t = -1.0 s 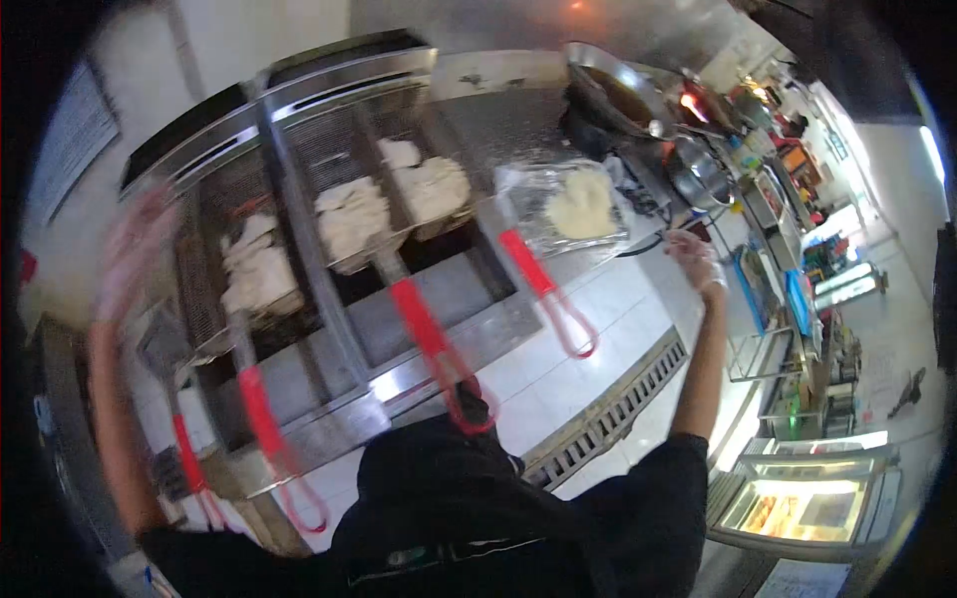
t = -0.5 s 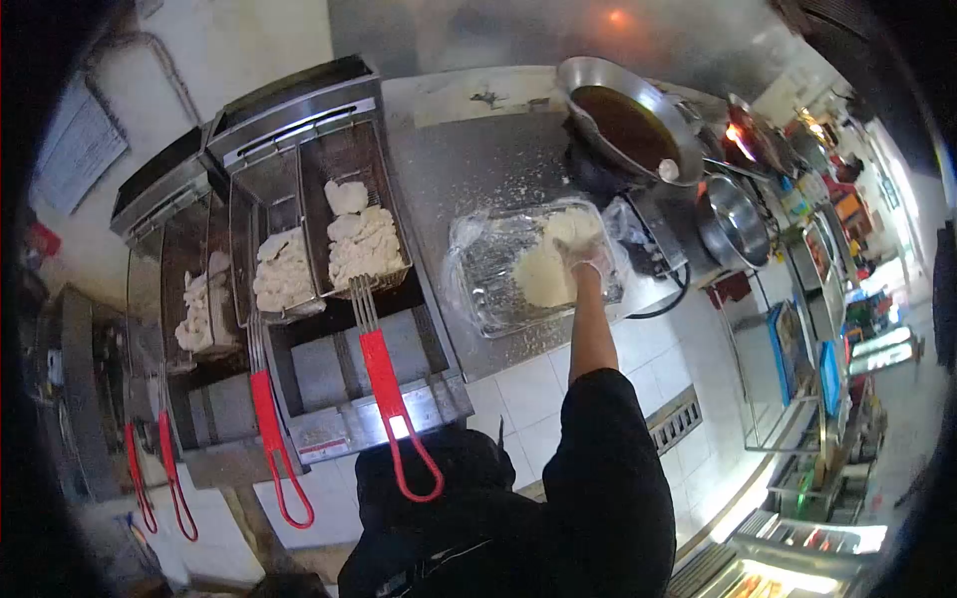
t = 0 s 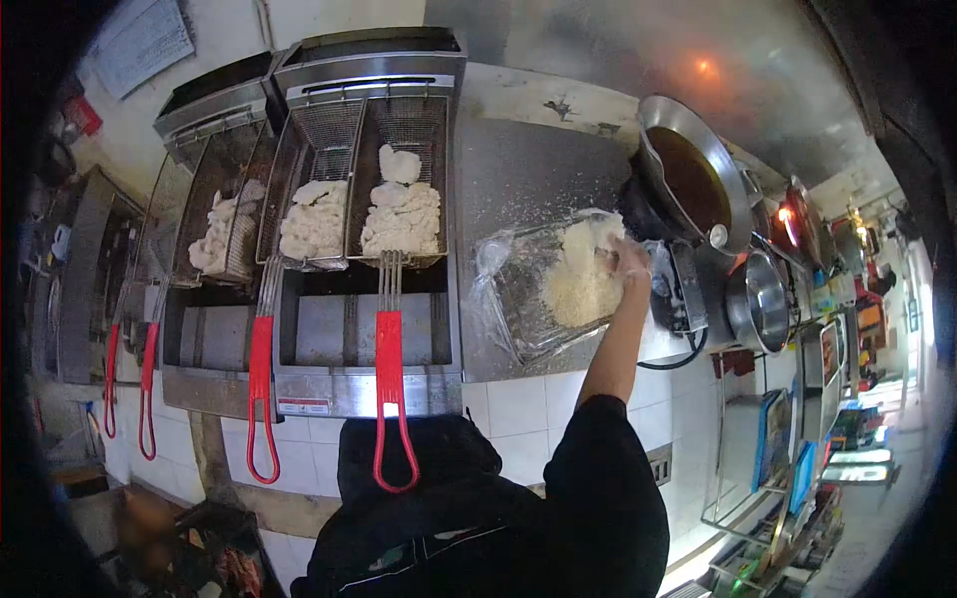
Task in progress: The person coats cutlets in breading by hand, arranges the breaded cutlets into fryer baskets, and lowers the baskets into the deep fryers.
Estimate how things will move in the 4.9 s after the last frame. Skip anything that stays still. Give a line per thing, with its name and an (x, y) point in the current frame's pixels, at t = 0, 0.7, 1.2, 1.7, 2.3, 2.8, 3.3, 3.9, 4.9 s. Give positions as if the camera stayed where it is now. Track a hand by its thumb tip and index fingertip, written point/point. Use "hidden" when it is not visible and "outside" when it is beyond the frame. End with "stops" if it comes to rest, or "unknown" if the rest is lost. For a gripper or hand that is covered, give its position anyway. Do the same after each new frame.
large breaded cutlet: (594, 238) (586, 231) (425, 160) (230, 178) stops
wire fryer basket with red handle: (404, 197) (404, 197) (404, 197) (404, 197) (389, 194) (407, 248) (405, 228) stops
wire fryer basket with red handle: (316, 200) (316, 200) (316, 200) (316, 200) (316, 200) (320, 205) (328, 198) (344, 191) (327, 221)
left hand: (302, 533)/(303, 531) (282, 491)/(285, 485) (252, 477)/(263, 475) (202, 431)/(211, 438) (238, 381)/(277, 372) (234, 339)/(244, 352) (248, 333)/(264, 350) (261, 346)/(281, 383) (288, 332)/(293, 345)
right hand: (605, 239)/(607, 247) (578, 238)/(604, 235) (349, 161)/(374, 119) (215, 159)/(236, 122) (342, 308)/(358, 328) (412, 352)/(409, 352) (397, 314)/(394, 318) (265, 317)/(265, 336) (278, 312)/(277, 321)

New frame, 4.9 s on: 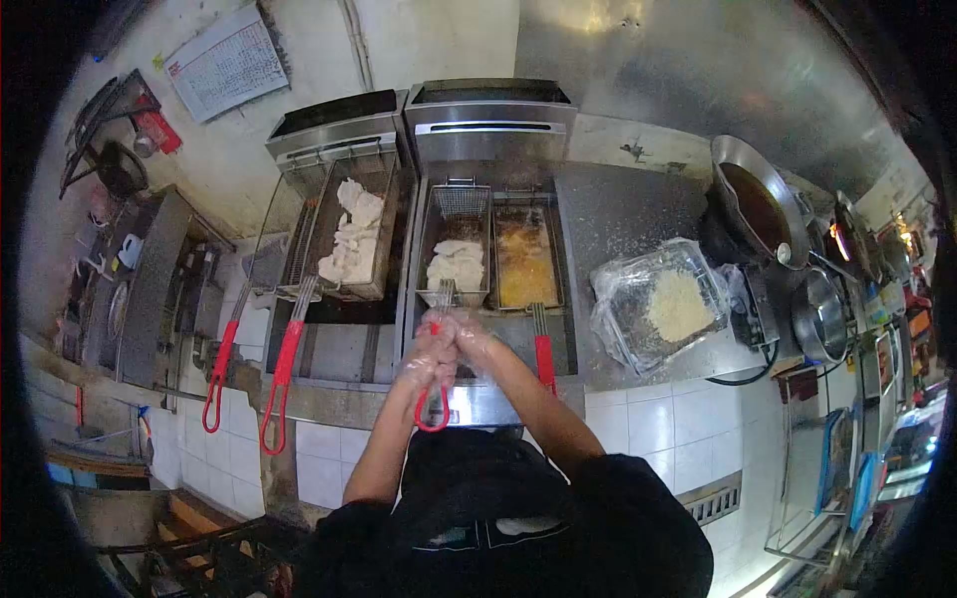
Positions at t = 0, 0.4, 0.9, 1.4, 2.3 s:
large breaded cutlet: (359, 202) (359, 202) (333, 202) (356, 252) hidden
wire fryer basket with red handle: (353, 232) (353, 232) (305, 240) (319, 273) (366, 327)
left hand: (452, 335)/(453, 348) (337, 383)/(366, 382) (301, 412)/(302, 351) (322, 369)/(327, 339) (593, 592)/(608, 579)
right hand: (433, 320)/(428, 329) (422, 327)/(419, 322) (271, 339)/(277, 349) (317, 324)/(318, 330) (685, 593)/(692, 547)

